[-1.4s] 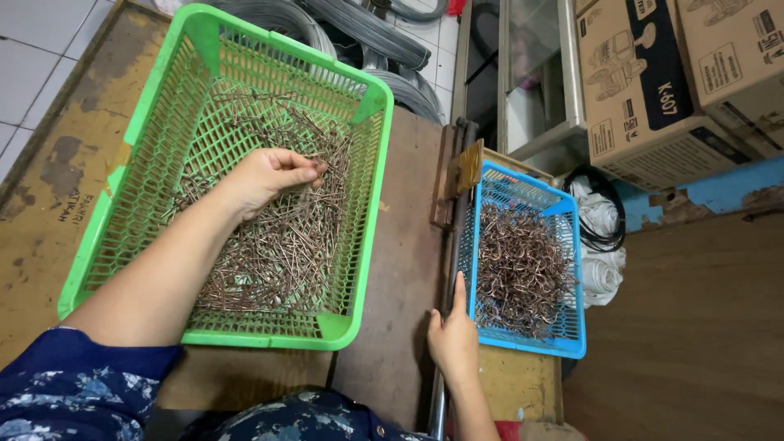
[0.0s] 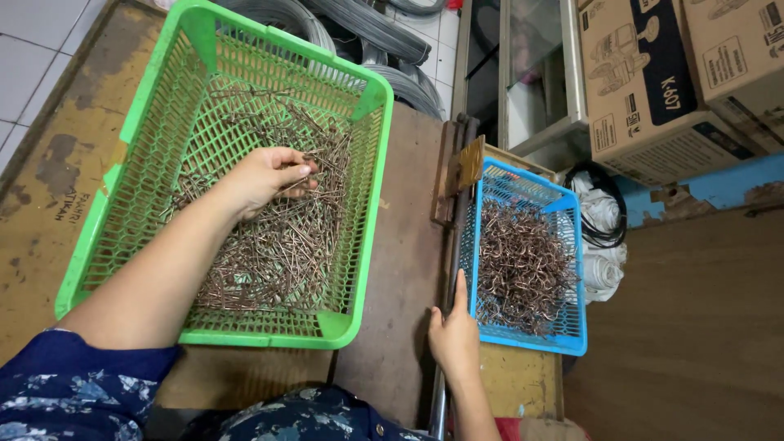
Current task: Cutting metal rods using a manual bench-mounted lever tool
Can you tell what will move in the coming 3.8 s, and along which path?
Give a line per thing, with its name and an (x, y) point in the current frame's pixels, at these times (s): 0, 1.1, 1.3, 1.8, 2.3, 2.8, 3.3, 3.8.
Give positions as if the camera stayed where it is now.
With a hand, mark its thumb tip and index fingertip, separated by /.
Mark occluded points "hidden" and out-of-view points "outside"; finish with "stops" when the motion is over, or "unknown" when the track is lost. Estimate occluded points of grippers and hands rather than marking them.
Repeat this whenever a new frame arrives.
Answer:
long steel cutter lever: (451, 277) (451, 278) (450, 277) (451, 279) (452, 278) (452, 279) (490, 276) (500, 272)
short copper-coloured metal rod: hidden hidden hidden (307, 179) (318, 175) (339, 176) (418, 181) (431, 180)
left hand: (309, 171)/(309, 170) (324, 240)/(324, 174) (282, 222)/(302, 223) (312, 167)/(321, 162) (327, 180)/(329, 177) (340, 194)/(345, 158) (422, 186)/(420, 184) (420, 179)/(420, 175)
right hand: (437, 311)/(464, 270) (437, 312)/(463, 272) (436, 311)/(464, 271) (437, 313)/(464, 273) (437, 313)/(463, 273) (437, 315)/(463, 274) (475, 307)/(494, 256) (486, 307)/(504, 260)

